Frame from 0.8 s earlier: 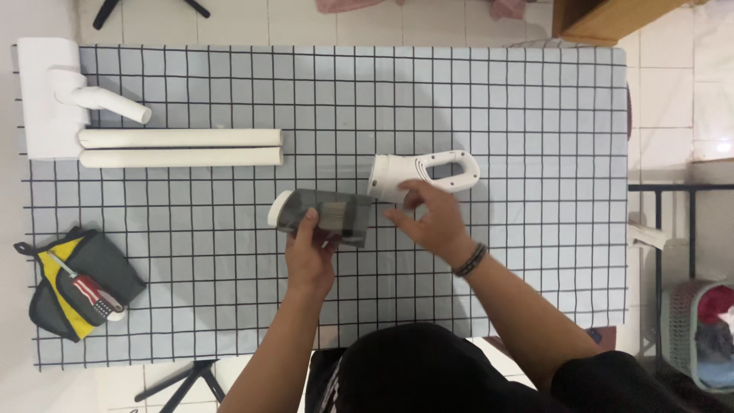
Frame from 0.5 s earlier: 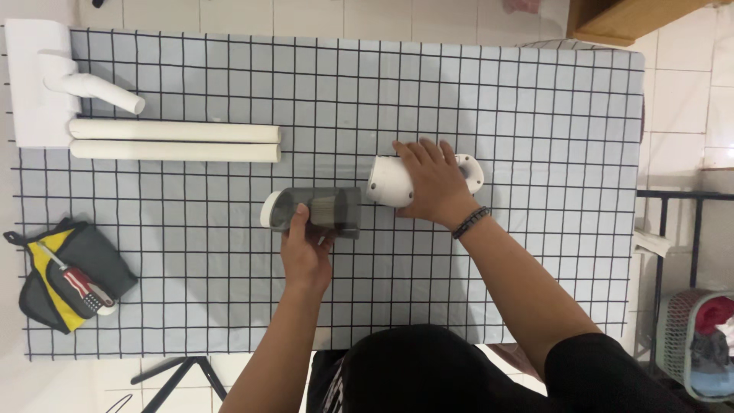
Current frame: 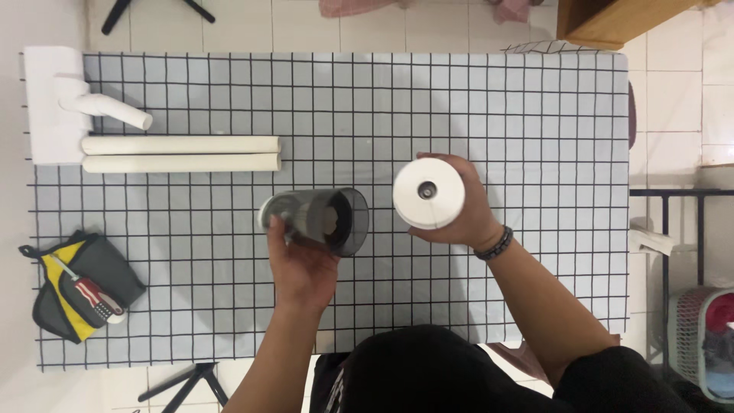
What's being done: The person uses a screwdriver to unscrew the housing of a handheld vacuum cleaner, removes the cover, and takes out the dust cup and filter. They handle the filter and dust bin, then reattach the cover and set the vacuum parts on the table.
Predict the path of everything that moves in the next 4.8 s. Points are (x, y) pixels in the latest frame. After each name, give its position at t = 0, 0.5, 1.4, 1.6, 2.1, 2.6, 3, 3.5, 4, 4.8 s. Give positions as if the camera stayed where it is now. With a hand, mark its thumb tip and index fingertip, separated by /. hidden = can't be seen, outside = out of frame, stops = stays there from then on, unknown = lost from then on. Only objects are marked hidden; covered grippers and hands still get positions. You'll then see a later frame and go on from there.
translucent gray dust cup with filter: (315, 219) (332, 244) (318, 248) (329, 249) (329, 244) (326, 233) (329, 231) (338, 232) (337, 228) (338, 234)
white vacuum motor body with handle: (429, 192) (429, 242) (458, 233) (464, 239) (474, 243) (473, 240) (474, 241) (472, 244) (467, 238) (442, 242)
left hand: (274, 218)/(307, 203) (284, 234)/(339, 218) (308, 292)/(288, 250) (329, 295)/(306, 247) (328, 289)/(310, 245) (328, 270)/(306, 229) (334, 266)/(311, 229) (332, 259)/(315, 222) (326, 253)/(301, 212) (316, 241)/(293, 215)
right hand: (410, 232)/(434, 161) (427, 249)/(430, 216) (413, 250)/(428, 233) (413, 258)/(423, 238) (422, 257)/(429, 239) (418, 260)/(419, 232) (416, 260)/(419, 229) (418, 263)/(426, 229) (419, 261)/(423, 225) (403, 268)/(400, 228)

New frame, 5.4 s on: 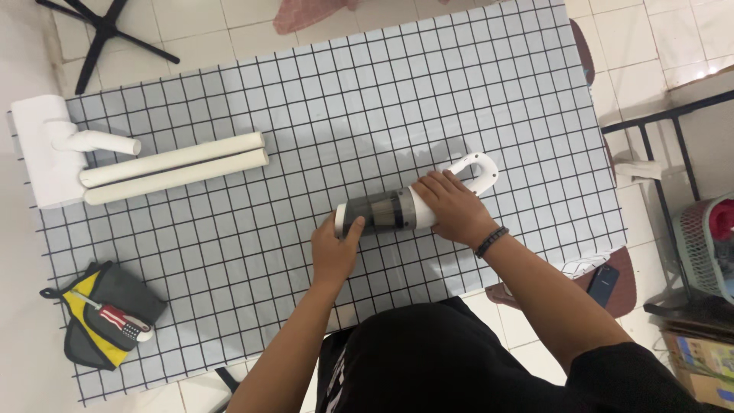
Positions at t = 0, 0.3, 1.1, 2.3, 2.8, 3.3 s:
translucent gray dust cup with filter: (374, 213) (375, 210) (375, 204) (442, 179) stops
white vacuum motor body with handle: (452, 192) (453, 190) (451, 180) (518, 156) stops
left hand: (363, 217)/(356, 221) (365, 210)/(346, 204) (365, 199)/(348, 199) (437, 171)/(408, 166) (376, 214)/(374, 207) (241, 249)/(239, 237)
right hand: (428, 218)/(404, 179) (427, 216)/(406, 175) (441, 204)/(433, 159) (489, 190)/(499, 138) (383, 254)/(372, 226) (231, 284)/(235, 261)

